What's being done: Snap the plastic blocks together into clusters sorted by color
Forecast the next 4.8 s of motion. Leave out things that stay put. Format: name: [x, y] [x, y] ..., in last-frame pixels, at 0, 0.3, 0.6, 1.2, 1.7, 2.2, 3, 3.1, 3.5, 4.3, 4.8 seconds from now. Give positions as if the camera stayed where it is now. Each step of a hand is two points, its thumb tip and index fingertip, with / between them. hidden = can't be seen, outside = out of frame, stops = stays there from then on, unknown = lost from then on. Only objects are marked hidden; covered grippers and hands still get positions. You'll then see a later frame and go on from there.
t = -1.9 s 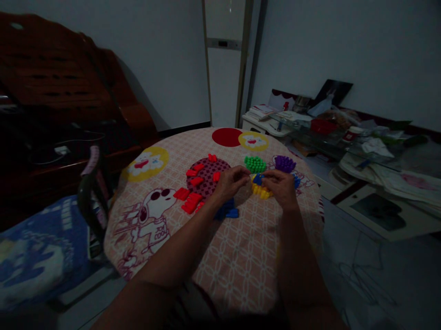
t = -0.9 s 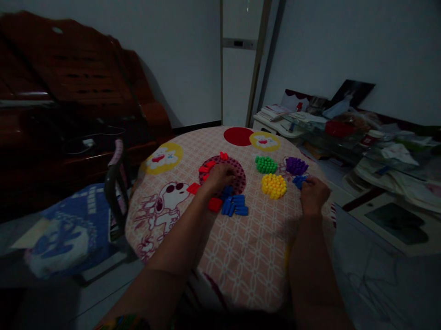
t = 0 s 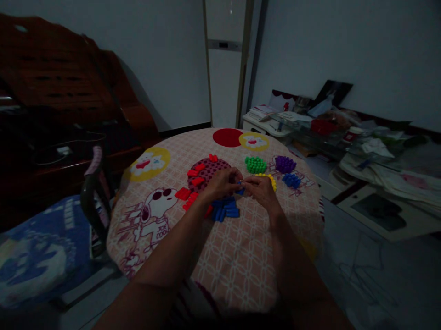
blue plastic block: [240, 191] [249, 186] [292, 185] [293, 182] hidden hidden hidden hidden hidden hidden hidden
blue plastic block: [230, 204] [230, 204] [230, 204] [230, 204] [229, 203] [242, 182] [292, 167] [294, 175] [287, 179] hidden hidden
left hand: [242, 188]/[240, 182] [247, 185]/[248, 179] [242, 179]/[244, 176] [241, 180]/[244, 177] [227, 200]/[231, 196] [242, 179]/[237, 178] [242, 173]/[240, 173] [242, 174]/[240, 174] [241, 174]/[239, 173] [222, 184]/[222, 181] [225, 204]/[228, 201]
right hand: [242, 184]/[241, 186] [256, 184]/[255, 183] [296, 184]/[293, 185] [297, 187]/[294, 183] [295, 180]/[292, 177] [243, 187]/[244, 178] [296, 172]/[295, 170] [298, 176]/[297, 175] [290, 179]/[288, 179] [287, 177]/[288, 177] [273, 174]/[270, 177]

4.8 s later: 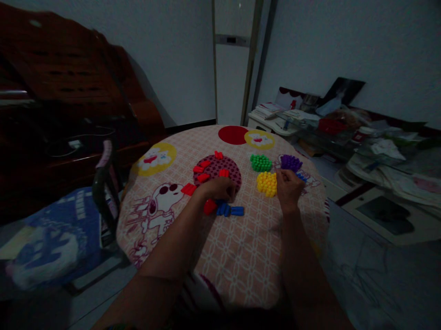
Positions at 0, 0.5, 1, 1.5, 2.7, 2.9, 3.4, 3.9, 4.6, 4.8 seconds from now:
blue plastic block: [223, 202] [252, 178] [298, 183] [297, 182] hidden hidden hidden hidden hidden hidden
blue plastic block: [237, 211] [237, 211] [237, 211] [237, 211] [304, 193] [305, 193] [305, 189] [306, 186] hidden hidden
wide blue plastic block: [223, 210] [223, 210] [223, 210] [223, 210] [223, 210] [223, 210] [223, 210] [223, 210] [228, 213] [243, 202]
left hand: [229, 201]/[233, 198] [252, 179]/[249, 174] [237, 173]/[237, 171] [229, 175]/[230, 175] [231, 177]/[232, 179] [230, 177]/[231, 179] [230, 178]/[230, 180] [229, 179]/[228, 182] [233, 211]/[233, 205] [245, 198]/[240, 193]
right hand: [279, 172]/[276, 175] [257, 176]/[257, 172] [304, 186]/[297, 181] [302, 184]/[297, 179] [302, 194]/[304, 197] [304, 195]/[306, 197] [301, 194]/[304, 187] [299, 192]/[306, 177] [286, 192]/[286, 183] [253, 205]/[245, 194]

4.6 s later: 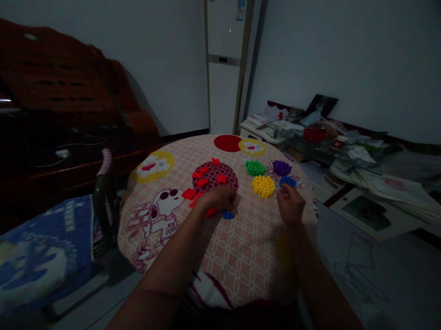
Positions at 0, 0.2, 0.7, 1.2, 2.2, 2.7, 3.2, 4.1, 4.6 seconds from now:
wide blue plastic block: [228, 214] [241, 202] [249, 201] [306, 187] [298, 189] hidden hidden hidden hidden
red plastic block: [222, 179] [222, 179] [222, 179] [222, 179] [222, 179] [222, 179] [236, 189] [265, 211] [266, 212]
left hand: [232, 212]/[232, 206] [243, 199]/[238, 195] [256, 193]/[250, 199] [240, 181]/[238, 183] [234, 177]/[231, 180] [188, 175]/[190, 173] [224, 186]/[229, 182] [268, 205]/[265, 209] [265, 206]/[266, 206]
right hand: [279, 192]/[279, 184] [250, 205]/[243, 196] [254, 202]/[249, 197] [306, 187]/[307, 192] [300, 193]/[299, 185] [262, 202]/[260, 200] [261, 203]/[259, 202] [266, 207]/[265, 205] [267, 209]/[264, 205]

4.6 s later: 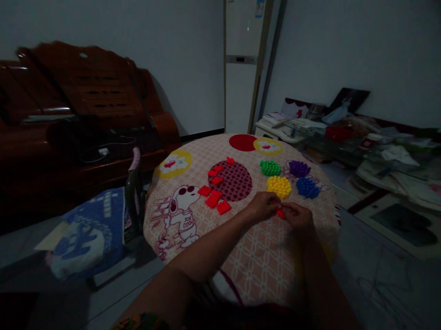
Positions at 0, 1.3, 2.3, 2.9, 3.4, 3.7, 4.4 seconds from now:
red plastic block: [230, 160] hidden [274, 205] [282, 207] stops
red plastic block: [218, 169] [218, 169] [218, 169] [218, 169] [218, 169] [220, 171] [293, 202]
left hand: [280, 207]/[281, 207] [238, 166]/[241, 158] [278, 214]/[278, 207] [286, 218]/[284, 209] [262, 186]/[260, 177] [222, 171]/[222, 167] [294, 210]/[298, 194]
right hand: [282, 211]/[280, 206] [293, 208]/[290, 204] [292, 207]/[289, 204] [288, 210]/[286, 204] [292, 208]/[290, 203] [292, 207]/[290, 204] [297, 207]/[295, 200]

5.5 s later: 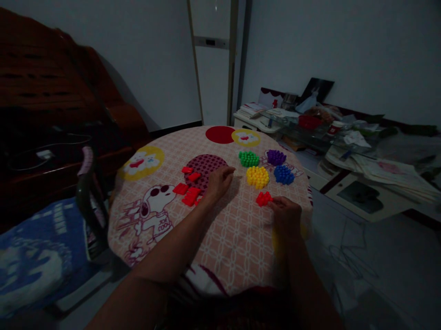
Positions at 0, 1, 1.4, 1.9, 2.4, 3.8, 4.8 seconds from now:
red plastic block: [187, 170] [190, 170] [259, 186] [283, 192] [274, 199] [272, 200] hidden
red plastic block: [194, 177] [194, 177] [194, 177] [194, 177] [194, 177] [199, 176] [268, 200]
left hand: [231, 176]/[236, 171] [189, 171]/[188, 168] [253, 187]/[252, 183] [259, 197]/[259, 191] [268, 207]/[266, 195] [203, 176]/[199, 168] [263, 208]/[262, 201]
right hand: [271, 202]/[271, 202] [283, 196]/[278, 203] [278, 195]/[275, 194] [281, 195]/[280, 195] [278, 196]/[275, 201] [275, 204]/[276, 197] [269, 207]/[269, 207]

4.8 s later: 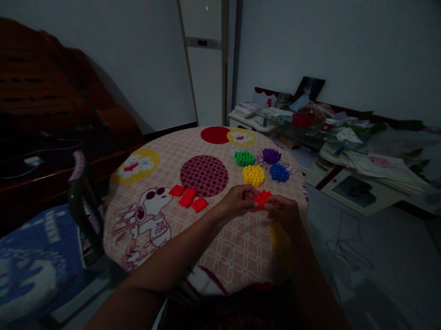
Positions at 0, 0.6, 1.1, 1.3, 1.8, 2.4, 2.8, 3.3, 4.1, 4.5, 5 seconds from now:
wide red plastic block: [177, 191] [177, 191] [177, 191] [178, 192] [179, 195] [237, 190] [263, 200] [274, 195] [274, 197] [272, 199] [271, 199]
left hand: [259, 206]/[257, 199] [253, 204]/[254, 195] [220, 180]/[225, 174] [183, 180]/[183, 174] [178, 190]/[176, 190] [235, 186]/[232, 184] [256, 200]/[253, 196] [258, 205]/[256, 192] [258, 208]/[258, 192] stops
right hand: [264, 205]/[264, 205] [271, 205]/[270, 204] [274, 202]/[275, 200] [277, 201]/[278, 200] [277, 198]/[277, 199] [264, 202]/[263, 202] [265, 207]/[268, 208] [276, 198]/[278, 200] [275, 199]/[278, 203] [275, 203]/[276, 203] [274, 204]/[273, 197]

